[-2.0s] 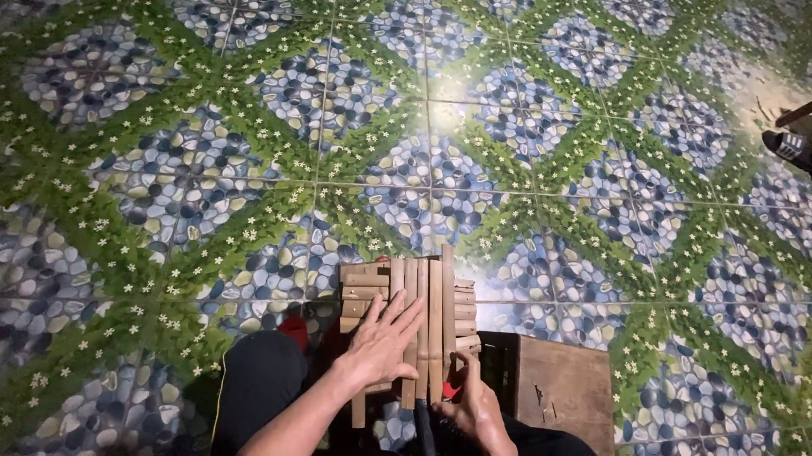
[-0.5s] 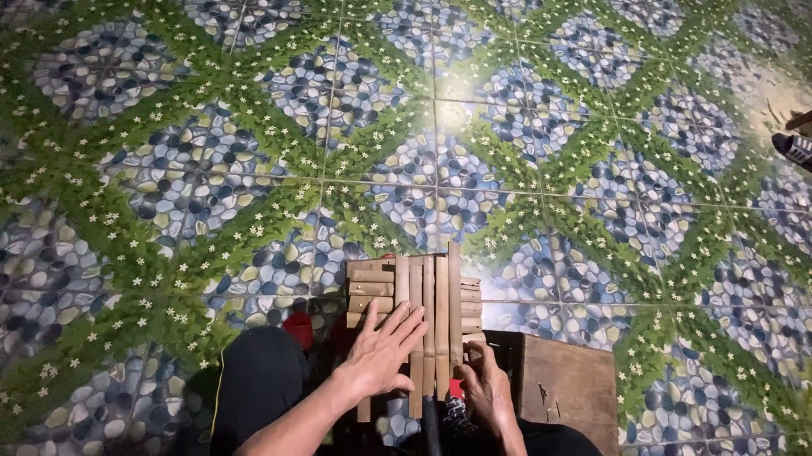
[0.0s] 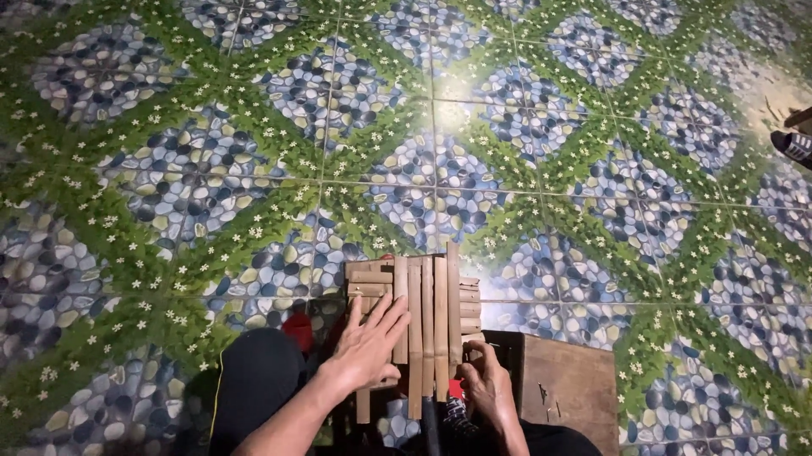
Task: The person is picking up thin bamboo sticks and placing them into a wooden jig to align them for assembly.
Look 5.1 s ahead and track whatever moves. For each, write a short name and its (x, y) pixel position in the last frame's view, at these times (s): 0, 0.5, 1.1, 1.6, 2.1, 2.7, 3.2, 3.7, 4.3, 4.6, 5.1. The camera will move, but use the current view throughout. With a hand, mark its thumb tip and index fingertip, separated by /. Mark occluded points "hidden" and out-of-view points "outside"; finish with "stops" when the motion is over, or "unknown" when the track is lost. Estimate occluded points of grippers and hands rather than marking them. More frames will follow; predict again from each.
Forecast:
short wide bamboo slat: (401, 310) (400, 318) (398, 318) (399, 344) (402, 351) (401, 351) (403, 349) (400, 351) (386, 356) (382, 355) (380, 352)
long bamboo slat: (415, 338) (415, 338) (415, 338) (415, 338) (415, 338) (415, 338) (415, 340) (414, 341) (400, 347) (395, 343) (393, 339)
narrow bamboo slat: (428, 326) (428, 326) (428, 326) (428, 326) (428, 326) (428, 326) (428, 326) (427, 327) (406, 332) (401, 326) (400, 321)
long bamboo slat: (440, 328) (440, 328) (440, 328) (440, 328) (440, 328) (440, 328) (440, 328) (440, 330) (416, 344) stops
medium bamboo slat: (454, 304) (454, 304) (454, 304) (454, 304) (454, 304) (454, 304) (453, 303) (454, 306) (431, 323) stops
left hand: (398, 380)/(409, 311) (396, 353)/(394, 310) (384, 333)/(395, 294) (388, 360)/(393, 299) (383, 366)/(399, 308) (396, 386)/(379, 364) (413, 373)/(392, 369) (419, 378)/(388, 366) (414, 395)/(398, 375) (415, 392)/(392, 368) (414, 388)/(402, 368)
right hand: (466, 364)/(463, 348) (463, 361)/(469, 342) (460, 358)/(468, 339) (457, 355)/(465, 334) (452, 354)/(462, 335) (468, 358)/(479, 337) (456, 359)/(462, 352) (445, 359)/(448, 369) (421, 383)/(431, 392) (426, 377)/(433, 392) (428, 378)/(434, 384)

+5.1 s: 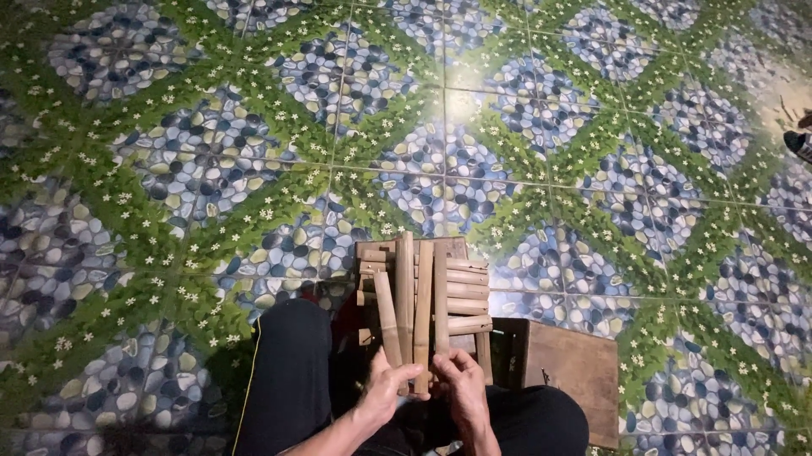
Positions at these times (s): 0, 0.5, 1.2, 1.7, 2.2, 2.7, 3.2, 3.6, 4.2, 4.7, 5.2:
narrow bamboo slat: (410, 300) (400, 291) (412, 292) (413, 292) (417, 293) (419, 294) (419, 294) (420, 296) (419, 295) (434, 304) (435, 304)
long bamboo slat: (422, 318) (425, 312) (430, 307) (474, 298) (468, 298) (460, 302) stops
medium bamboo slat: (440, 301) (446, 286) (448, 294) stops
left hand: (422, 365)/(411, 346) (415, 358)/(406, 344) (418, 365)/(415, 344) (424, 360)/(419, 362) (420, 359)/(407, 355) (421, 359)/(413, 357) (421, 360)/(417, 354) (421, 360)/(413, 362) (422, 361)/(412, 354) (424, 356)/(429, 360) (420, 358)/(418, 350)
right hand: (435, 356)/(441, 363) (458, 346)/(467, 325) (423, 357)/(421, 364) (479, 340)/(483, 326) (455, 340)/(472, 317) (456, 347)/(465, 317) (437, 348)/(461, 315) (463, 341)/(468, 317) (454, 340)/(468, 318) (420, 353)/(416, 363) (439, 340)/(444, 327)

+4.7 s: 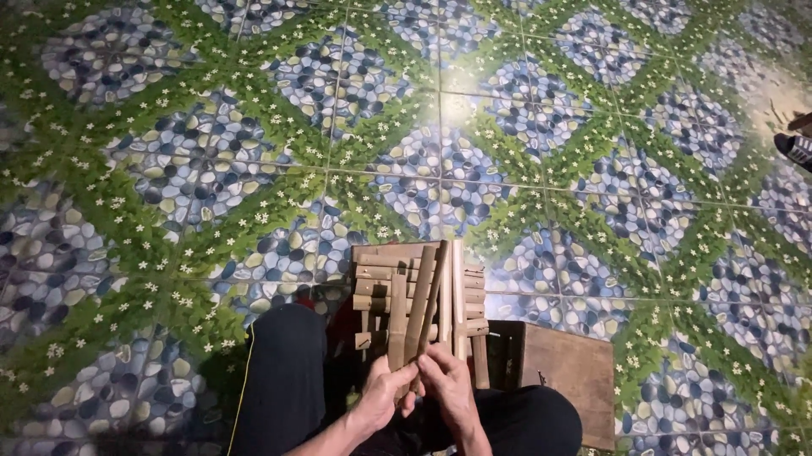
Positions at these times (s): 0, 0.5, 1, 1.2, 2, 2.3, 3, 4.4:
left hand: (421, 360)/(425, 364) (417, 362)/(415, 354) (413, 360)/(413, 352) (415, 362)/(414, 352) (417, 358)/(422, 346) (418, 358)/(422, 343) (411, 348)/(419, 360) (408, 349)/(411, 331)
right hand: (417, 357)/(413, 367) (435, 343)/(441, 330) (424, 339)/(431, 321) (424, 337)/(432, 323) (461, 336)/(464, 323) (459, 340)/(463, 318) (445, 337)/(447, 323) (417, 334)/(421, 319)

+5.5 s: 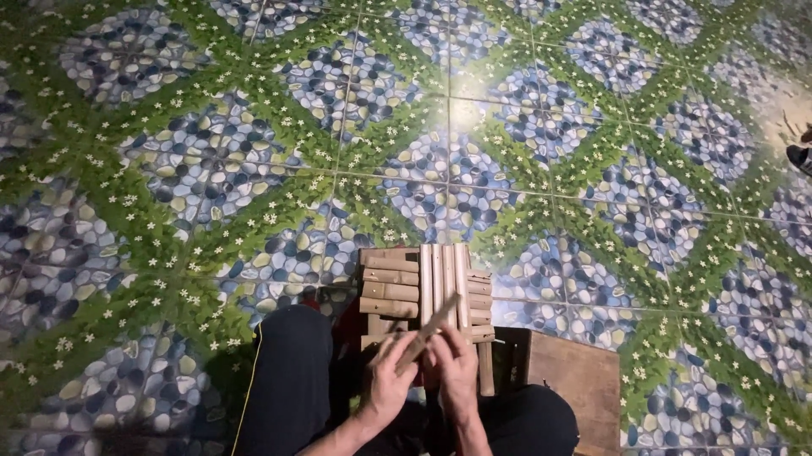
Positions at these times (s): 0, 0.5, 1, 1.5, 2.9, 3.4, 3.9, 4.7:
short wide bamboo slat: (426, 334) (434, 343) (410, 316) (411, 302) (412, 296) (408, 296) stops
left hand: (413, 364)/(416, 333) (414, 361)/(391, 314) (406, 336)/(402, 312) (410, 314)/(405, 283) (407, 305)/(412, 270) (401, 306)/(411, 274) (397, 306)/(406, 272) (443, 365)/(454, 309)
right hand: (432, 337)/(430, 321) (463, 333)/(468, 344) (436, 346)/(448, 345) (448, 337)/(444, 340) (460, 323)/(466, 310) (456, 322)/(464, 304) (454, 320)/(461, 325) (462, 315)/(467, 304)

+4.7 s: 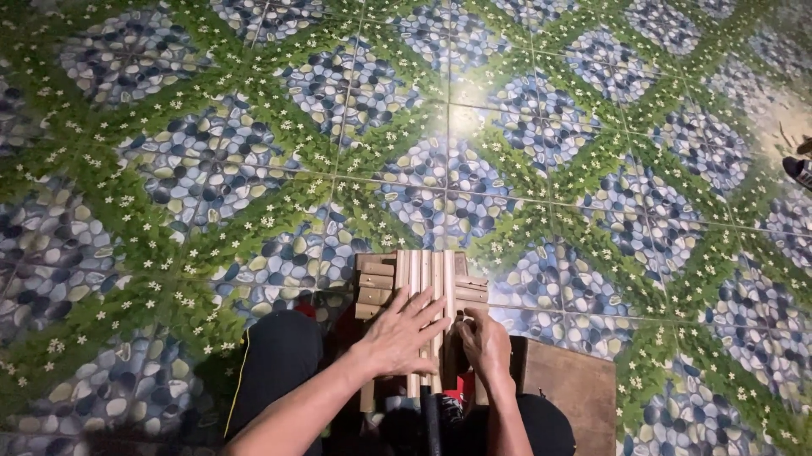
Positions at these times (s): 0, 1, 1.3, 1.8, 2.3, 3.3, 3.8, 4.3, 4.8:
left hand: (439, 373)/(452, 317) (436, 374)/(446, 309) (436, 373)/(443, 307) (433, 372)/(444, 310) (432, 371)/(442, 311) (415, 344)/(412, 286) (413, 343)/(413, 287) (425, 363)/(433, 301) (426, 374)/(442, 319)
right hand: (460, 322)/(465, 312) (450, 326)/(458, 310) stops

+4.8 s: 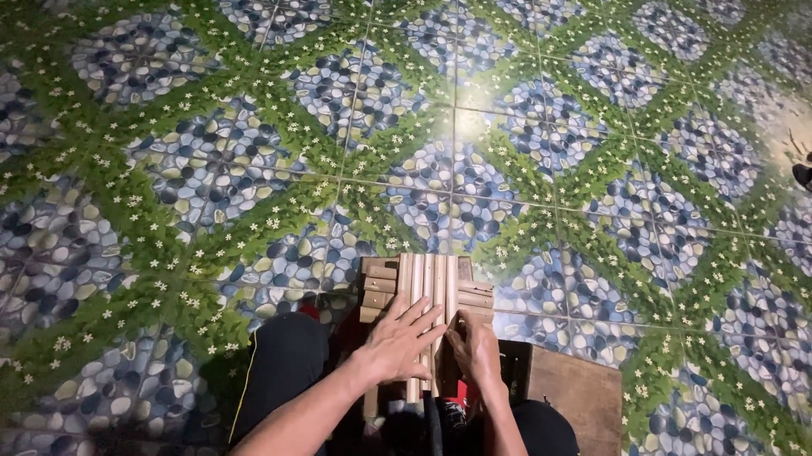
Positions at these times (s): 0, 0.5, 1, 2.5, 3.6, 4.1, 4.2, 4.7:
left hand: (430, 378)/(447, 323) (429, 379)/(445, 324) (423, 377)/(438, 318) (431, 376)/(438, 315) (402, 333)/(432, 309) (431, 360)/(444, 311) (433, 360)/(447, 314) (442, 367)/(453, 319)
right hand: (449, 331)/(460, 311) (446, 330)/(457, 311) (440, 327)/(453, 312) (448, 324)/(460, 303) (437, 334)/(441, 309) (452, 328)/(455, 313) (454, 330)/(462, 309) (460, 331)/(467, 311)

